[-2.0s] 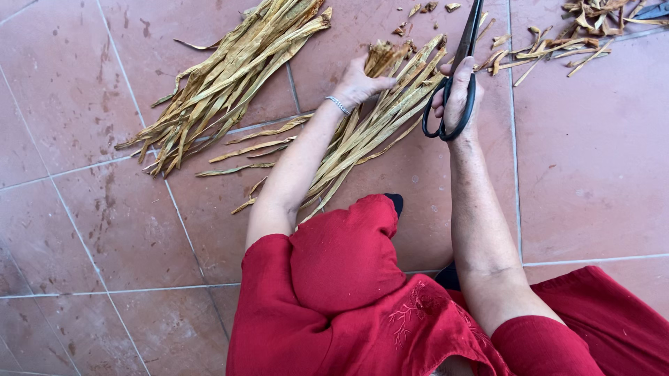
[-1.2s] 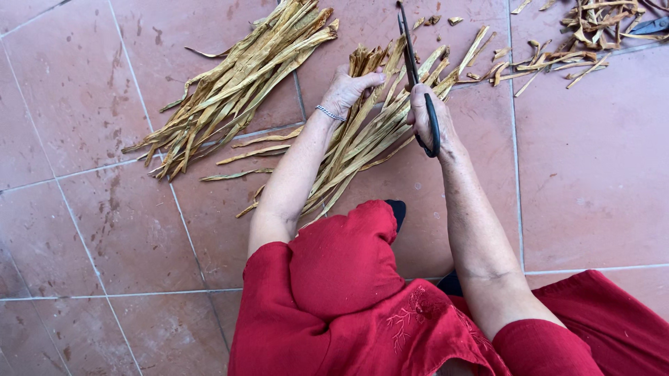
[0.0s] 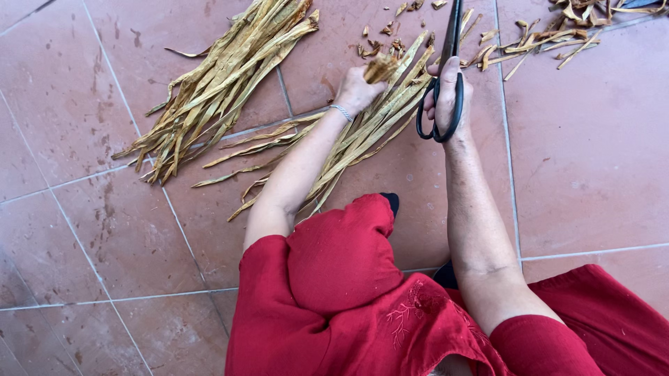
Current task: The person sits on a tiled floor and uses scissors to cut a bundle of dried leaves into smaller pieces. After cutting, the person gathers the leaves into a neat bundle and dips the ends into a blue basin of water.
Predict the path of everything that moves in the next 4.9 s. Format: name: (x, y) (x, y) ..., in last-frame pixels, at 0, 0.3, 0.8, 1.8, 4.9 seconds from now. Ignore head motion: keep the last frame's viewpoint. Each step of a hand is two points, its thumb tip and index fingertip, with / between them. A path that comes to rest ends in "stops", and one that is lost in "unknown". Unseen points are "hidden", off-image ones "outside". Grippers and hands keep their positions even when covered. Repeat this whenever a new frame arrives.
black-handled scissors: (447, 65) (408, 74) (399, 77) (450, 67) (381, 130)
handful of golden dried leaves: (345, 117) (334, 120) (334, 122) (338, 119) (195, 77)
left hand: (389, 85)/(386, 76) (367, 67)/(364, 70) (368, 67)/(366, 74) (385, 82)/(377, 70) (256, 23)/(247, 12)
right hand: (455, 61)/(430, 75) (413, 73)/(399, 82) (399, 81)/(392, 85) (459, 62)/(433, 75) (377, 133)/(373, 139)

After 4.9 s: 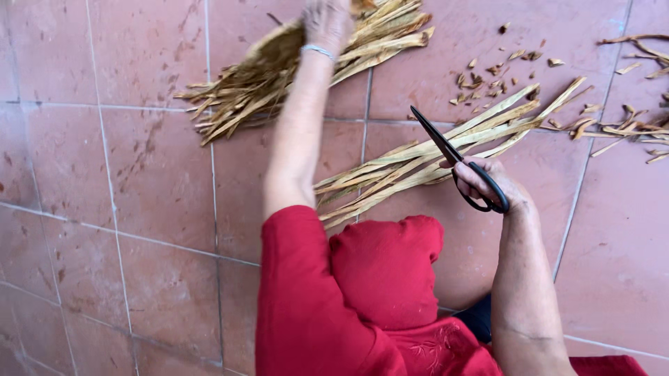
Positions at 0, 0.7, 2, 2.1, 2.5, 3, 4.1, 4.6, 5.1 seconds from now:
black-handled scissors: (460, 162) (516, 143) (637, 127) (628, 128) (601, 117) (496, 124) (539, 124) (499, 121) (490, 118)
handful of golden dried leaves: (282, 50) (311, 59) hidden hidden hidden hidden hidden hidden hidden
small bunch of long pale dried leaves: (418, 159) (418, 159) (386, 104) (379, 109) (366, 112) (400, 122) (382, 111) (389, 116) (392, 121)
left hand: (358, 13)/outside (422, 40)/outside (411, 103)/(413, 79) (403, 107)/(406, 76) (400, 137)/(399, 133) (473, 71)/(471, 71) (441, 84)/(439, 64) (450, 67)/(447, 65) (465, 76)/(464, 79)
right hand: (455, 165)/(446, 168) (518, 146)/(501, 148) (665, 132)/(612, 112) (655, 132)/(605, 113) (620, 118)/(574, 109) (510, 130)/(481, 118) (557, 123)/(515, 123) (505, 125)/(481, 125) (496, 123)/(477, 122)

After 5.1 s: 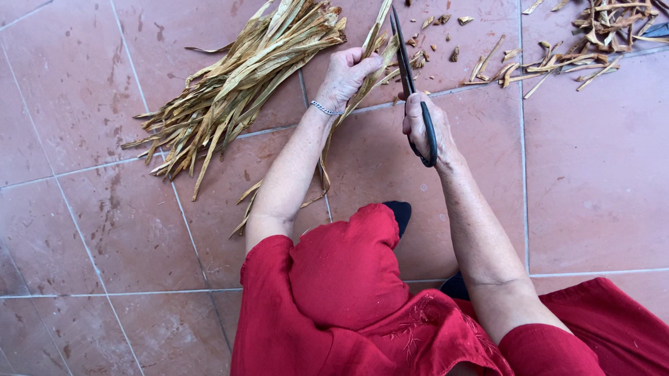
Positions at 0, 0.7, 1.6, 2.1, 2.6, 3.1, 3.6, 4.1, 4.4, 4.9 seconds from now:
black-handled scissors: (411, 92) (412, 94) (465, 84) (423, 93) (413, 93) (443, 86) (422, 98) (407, 94) (408, 96) (437, 91)
left hand: (380, 59)/(382, 62) (385, 63)/(386, 68) (387, 66)/(380, 54) (387, 63)/(385, 55) (389, 66)/(390, 61) (345, 46)/(346, 46) (360, 49)/(355, 50) (378, 65)/(379, 61) (383, 70)/(384, 67) (360, 58)/(353, 50)
right hand: (414, 95)/(404, 98) (419, 97)/(402, 98) (474, 84)/(441, 91) (426, 97)/(417, 111) (414, 97)/(408, 101) (445, 86)/(425, 98) (423, 102)/(412, 109) (407, 98)/(403, 97) (410, 101)/(403, 109) (440, 90)/(422, 99)

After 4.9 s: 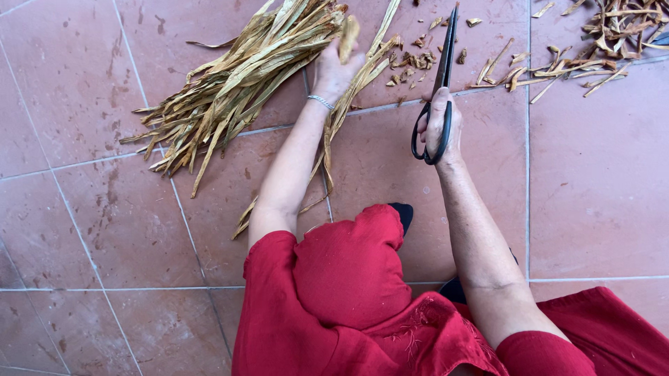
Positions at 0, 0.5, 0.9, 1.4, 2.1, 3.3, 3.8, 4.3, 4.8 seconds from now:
black-handled scissors: (440, 92) (414, 99) (411, 95) (430, 93) (430, 95) (435, 92) (423, 97) (407, 98) (427, 95)
small bunch of long pale dried leaves: (330, 121) (333, 124) (336, 127) (329, 127) (308, 137) (316, 140) (321, 137) (334, 138) (330, 140)
left hand: (363, 57)/(355, 49) (372, 64)/(368, 53) (381, 74)/(379, 69) (368, 59)/(365, 56) (372, 75)/(365, 68) (377, 72)/(371, 60) (376, 70)/(372, 61) (385, 68)/(383, 72) (376, 64)/(371, 67)
right hand: (443, 91)/(425, 100) (416, 102)/(409, 114) (412, 100)/(407, 106) (431, 96)/(415, 104) (430, 96)/(417, 106) (440, 91)/(420, 102) (423, 100)/(412, 109) (407, 103)/(402, 104) (430, 97)/(412, 107)

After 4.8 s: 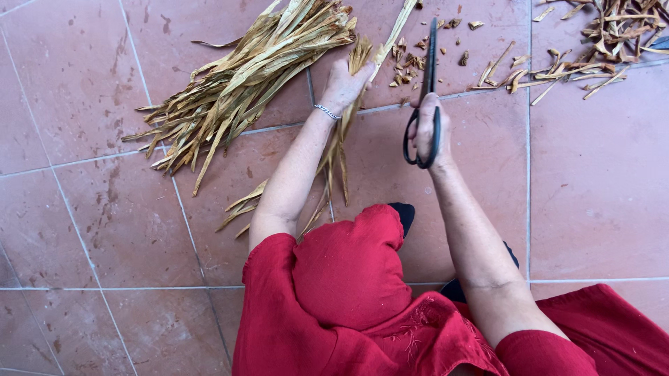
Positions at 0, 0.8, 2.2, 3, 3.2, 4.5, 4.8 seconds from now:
black-handled scissors: (428, 96) (457, 80) (402, 95) (441, 85) (430, 89) (431, 95) (425, 99)
small bunch of long pale dried leaves: (330, 140) (313, 174) (340, 139) (305, 144) (310, 149) (295, 147) (217, 117)
left hand: (377, 64)/(373, 67) (384, 136)/(380, 130) (372, 57)/(372, 60) (318, 64)/(319, 69) (348, 82)/(334, 68) (330, 68)/(319, 64) (303, 41)/(285, 35)
right hand: (430, 98)/(413, 107) (432, 87)/(442, 80) (398, 108)/(397, 95) (443, 86)/(424, 96) (431, 90)/(417, 104) (431, 97)/(419, 109) (417, 105)/(423, 110)

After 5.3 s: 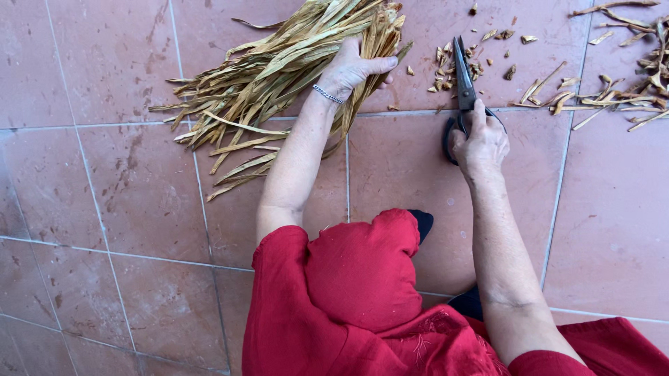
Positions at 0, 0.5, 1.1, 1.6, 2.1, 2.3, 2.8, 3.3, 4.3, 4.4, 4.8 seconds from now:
small bunch of long pale dried leaves: (334, 123) (338, 135) (246, 85) (292, 78) hidden hidden hidden hidden hidden hidden hidden
large bundle of dried leaves: (277, 69) (277, 69) (277, 69) (277, 69) (283, 81) (286, 78) (287, 79) (291, 96) (301, 97) (301, 97) (296, 101)
single long greenish leaf strip: hidden (422, 81) (480, 133) (459, 145) (453, 152) (452, 151) (451, 154) (457, 154) stops
small greenish leaf scrap: hidden hidden hidden hidden hidden hidden hidden (333, 24) (544, 18) stops
left hand: (394, 61)/(389, 52) (419, 81)/(418, 67) (320, 9)/(325, 0) (384, 52)/outside (356, 65)/outside (362, 86)/outside (347, 77)/outside (358, 93)/(354, 39) (379, 73)/outside (371, 102)/(355, 10) (356, 95)/(346, 43)
right hand: (455, 133)/(478, 102) (407, 104)/(407, 99) (502, 71)/(490, 80) (469, 95)/(458, 97) (452, 108)/(447, 103) (451, 106)/(446, 103) (452, 107)/(448, 104) (458, 106)/(453, 102) stops

